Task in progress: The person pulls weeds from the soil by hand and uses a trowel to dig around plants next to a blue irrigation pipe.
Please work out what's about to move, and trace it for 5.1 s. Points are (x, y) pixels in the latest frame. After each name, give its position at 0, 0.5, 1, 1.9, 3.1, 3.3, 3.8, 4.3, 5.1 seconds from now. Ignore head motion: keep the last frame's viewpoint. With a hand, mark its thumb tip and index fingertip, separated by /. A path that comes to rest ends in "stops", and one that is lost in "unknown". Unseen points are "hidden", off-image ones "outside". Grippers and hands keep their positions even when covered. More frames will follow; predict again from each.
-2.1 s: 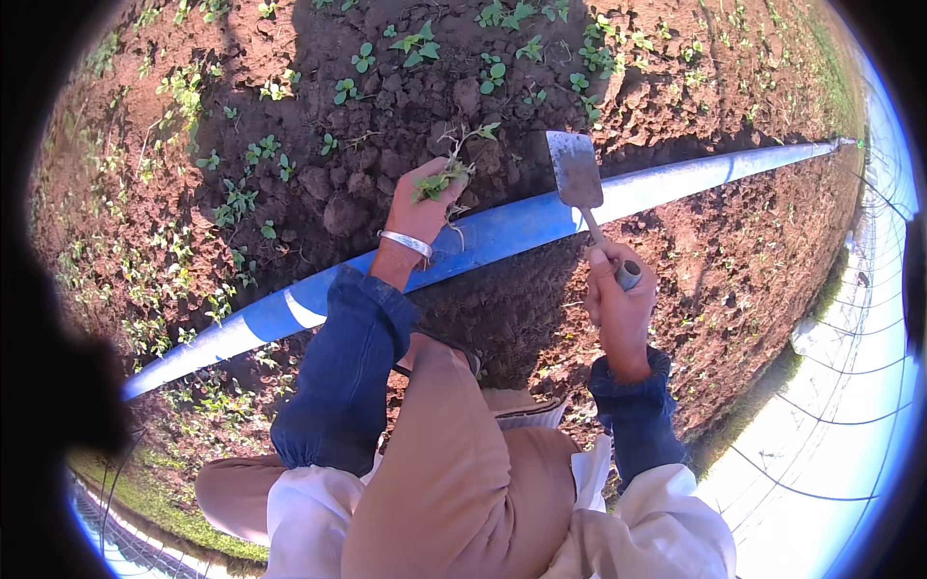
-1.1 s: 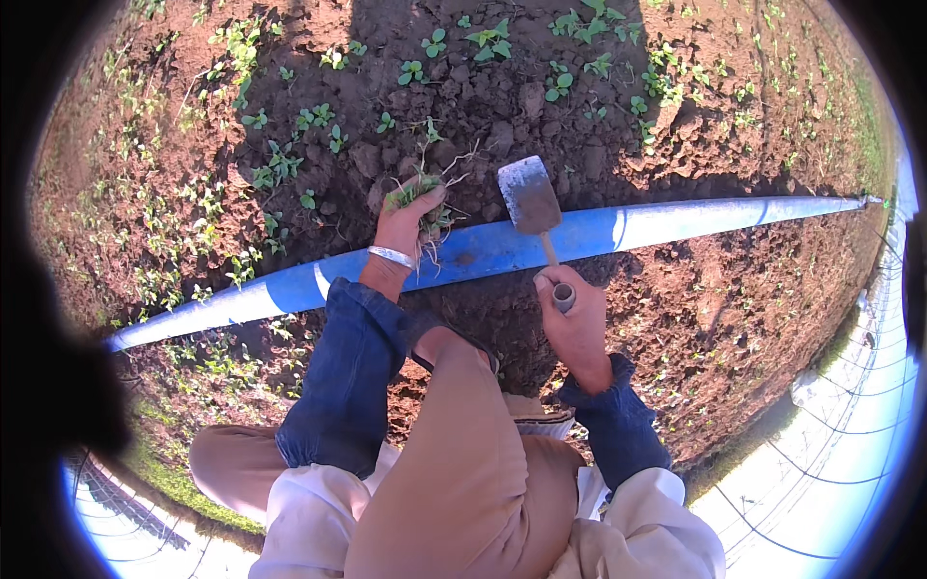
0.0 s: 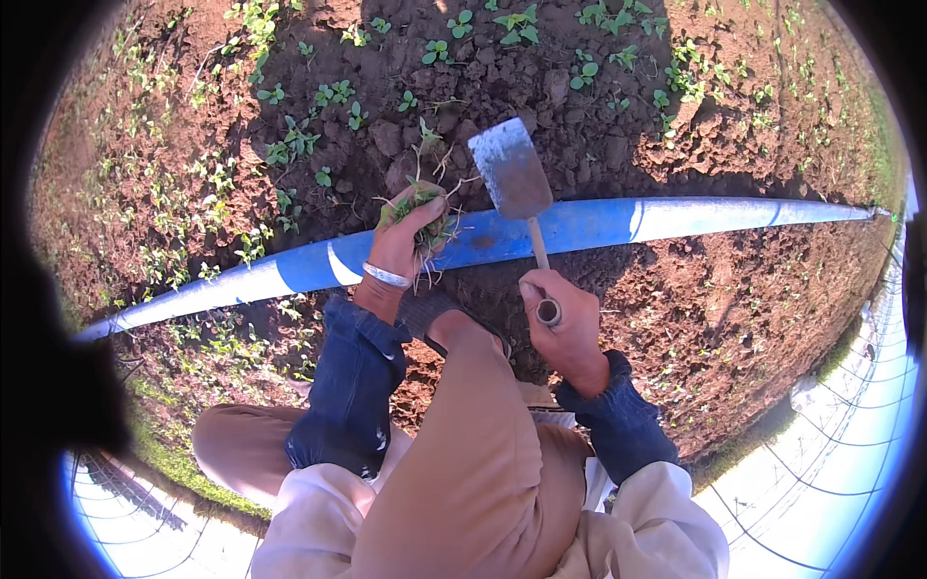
metal hand trowel: (529, 210) (544, 224) (513, 175) (330, 164) (349, 150) (365, 149) (323, 161) (333, 151) (321, 216)
bunch of green weeds with roots: (423, 211) (463, 123) (343, 190) (322, 208) (289, 148) (239, 172) (268, 179) (304, 133) (302, 225)
left hand: (434, 201)/(438, 191) (443, 129)/(447, 110) (361, 180)/(354, 182) (322, 222)/(313, 208) (296, 142)/(288, 138) (250, 158)/(246, 153) (269, 181)/(253, 161) (291, 144)/(289, 133) (297, 248)/(287, 231)
right hand: (528, 288)/(529, 282) (550, 280)/(552, 278) (533, 218)/(534, 218) (367, 196)/(366, 186) (374, 177)/(377, 170) (401, 185)/(400, 172) (356, 204)/(359, 192) (363, 188)/(370, 181) (347, 238)/(354, 229)

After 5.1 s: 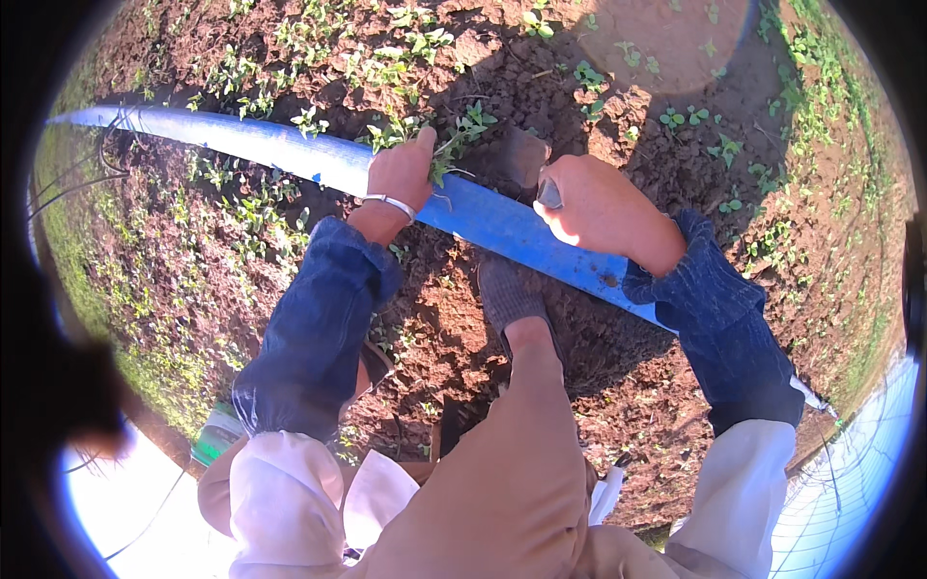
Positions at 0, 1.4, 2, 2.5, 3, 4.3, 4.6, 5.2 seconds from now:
metal hand trowel: (533, 169) (550, 187) (476, 185) (486, 175) (496, 179) (501, 199) (534, 193) (537, 217)
bunch of green weeds with roots: (446, 153) (430, 170) (431, 191) (426, 126) (364, 121) (453, 178) (435, 181) (494, 192)
left hand: (422, 171)/(426, 147) (414, 176)/(420, 156) (420, 205)/(417, 190) (424, 141)/(404, 132) (380, 112)/(373, 106) (437, 189)/(433, 185) (432, 188)/(428, 183) (478, 201)/(470, 194)
right hand: (549, 208)/(556, 205) (568, 267)/(572, 250) (469, 197)/(483, 197) (488, 197)/(505, 201) (494, 219)/(507, 215) (503, 237)/(519, 235) (555, 239)/(567, 239) (550, 266)/(570, 262)

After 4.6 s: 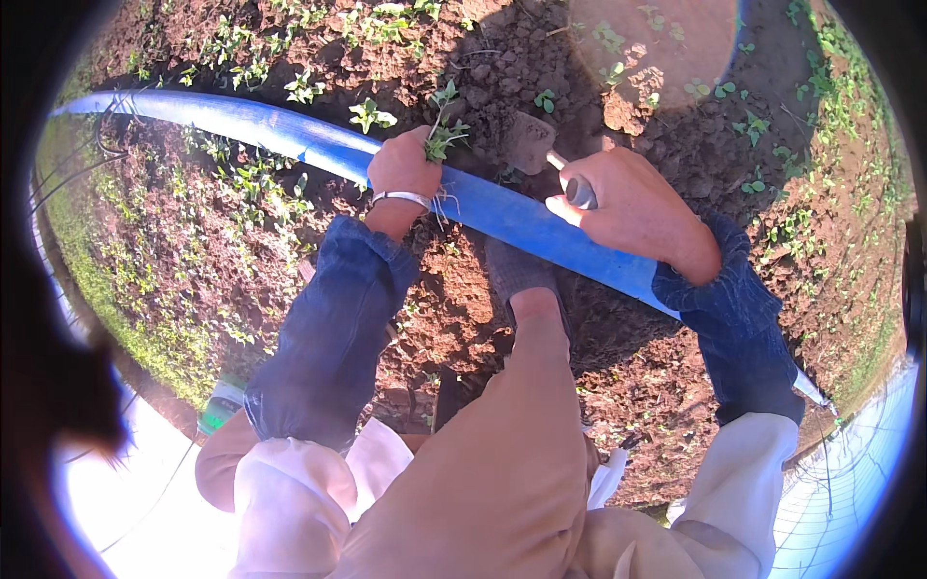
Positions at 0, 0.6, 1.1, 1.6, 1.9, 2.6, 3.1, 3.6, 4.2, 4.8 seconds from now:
metal hand trowel: (547, 155) (550, 182) (572, 196) (555, 180) (553, 186) (577, 188) (470, 139) (431, 130) (442, 140) (472, 141)
bunch of green weeds with roots: (440, 140) (504, 154) (468, 130) (513, 149) (494, 149) (432, 146) (407, 125) (401, 117) (354, 116) (364, 104)
left hand: (437, 148)/(433, 143) (487, 162)/(479, 155) (481, 138)/(473, 135) (505, 164)/(484, 151) (488, 166)/(473, 157) (406, 149)/(407, 132) (401, 141)/(383, 114) (386, 129)/(376, 118) (363, 115)/(355, 116) (379, 100)/(368, 110)
right hand: (569, 206)/(583, 207) (563, 234)/(584, 232) (578, 252)/(595, 250) (562, 231)/(576, 222) (564, 226)/(581, 229) (590, 258)/(606, 258) (493, 209)/(494, 205) (450, 196)/(450, 187) (452, 177)/(473, 177) (485, 202)/(500, 194)

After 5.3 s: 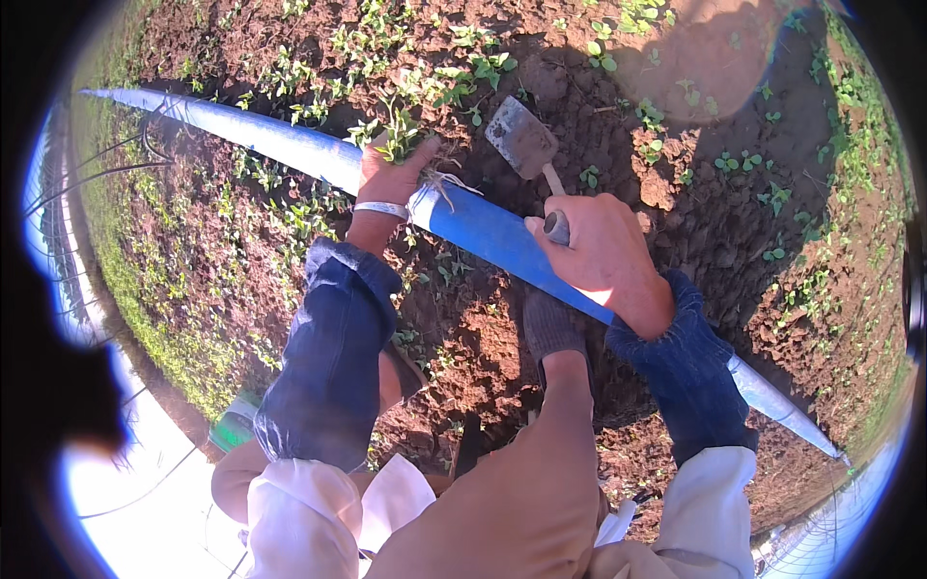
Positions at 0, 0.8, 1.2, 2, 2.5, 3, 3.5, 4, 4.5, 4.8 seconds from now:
metal hand trowel: (543, 162) (527, 81) (488, 133) (547, 153) (531, 150) (507, 144) (553, 151) (470, 109) (490, 107) (516, 134)
bunch of green weeds with roots: (403, 143) (501, 71) (499, 80) (405, 97) (470, 104) (456, 92) (443, 45) (461, 33) (431, 36) (337, 98)
left hand: (436, 137)/(422, 128) (501, 85)/(502, 51) (487, 82)/(500, 60) (426, 94)/(424, 85) (461, 109)/(465, 93) (475, 97)/(460, 89) (457, 48)/(428, 25) (473, 41)/(453, 32) (448, 31)/(419, 33) (367, 94)/(347, 87)
right hand: (538, 226)/(559, 236) (505, 107)/(532, 117) (468, 147)/(486, 161) (547, 205)/(575, 221) (521, 172)/(550, 180) (480, 177)/(501, 185) (522, 207)/(544, 216) (452, 118)/(473, 133) (458, 123)/(477, 136) (494, 187)/(514, 198)

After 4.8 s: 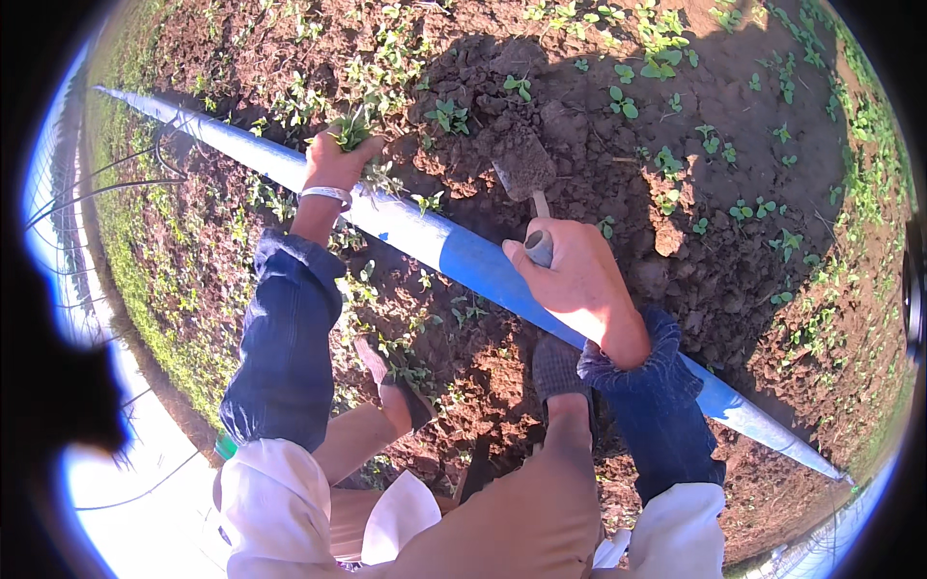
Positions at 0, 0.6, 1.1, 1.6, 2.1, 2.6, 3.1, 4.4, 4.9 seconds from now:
metal hand trowel: (536, 190) (489, 169) (499, 187) (536, 217) (497, 237) (492, 239) (519, 262) (529, 242) (507, 242)
bunch of green weeds with roots: (352, 135) (468, 114) (380, 101) (438, 176) (421, 185) (393, 183) (428, 134) (468, 208) (453, 212)
left hand: (383, 133)/(362, 122) (467, 125)/(455, 101) (400, 92)/(401, 87) (442, 190)/(425, 178) (427, 200)/(418, 193) (423, 180)/(417, 169) (443, 138)/(422, 134) (465, 233)/(441, 229) (445, 234)/(438, 227)
right hand: (512, 246)/(531, 256) (464, 210)/(488, 219) (502, 205)/(519, 229) (541, 270)/(566, 276) (490, 289)/(508, 289) (489, 268)/(509, 278) (514, 323)/(537, 325) (546, 315)/(547, 311) (514, 289)/(522, 284)

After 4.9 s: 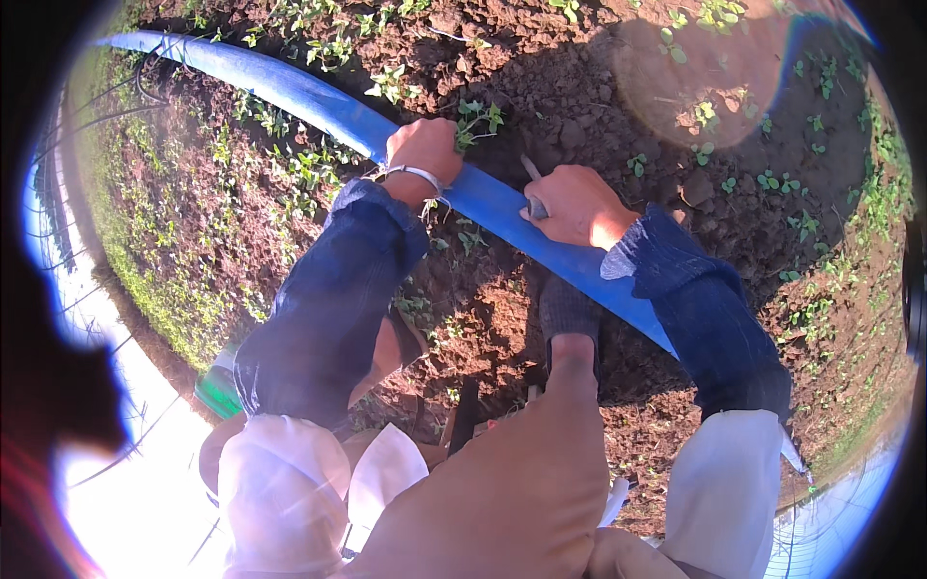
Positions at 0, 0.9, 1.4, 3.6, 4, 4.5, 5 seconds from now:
metal hand trowel: (529, 168) (558, 198) (509, 242) (600, 212) (577, 222) (575, 228) (578, 231)
bunch of green weeds with roots: (468, 132) (479, 111) (478, 143) (485, 169) (522, 194) (512, 187) (462, 147)
left hand: (457, 154)/(449, 146) (457, 123)/(454, 111) (468, 161)/(453, 140) (501, 190)/(501, 187) (518, 217)/(497, 200) (512, 208)/(492, 195) (480, 157)/(466, 152)
right hand: (533, 218)/(541, 214) (568, 260)/(573, 257) (524, 331)/(528, 324) (619, 292)/(633, 290) (590, 286)/(591, 278) (594, 254)/(595, 248) (588, 254)/(593, 248)

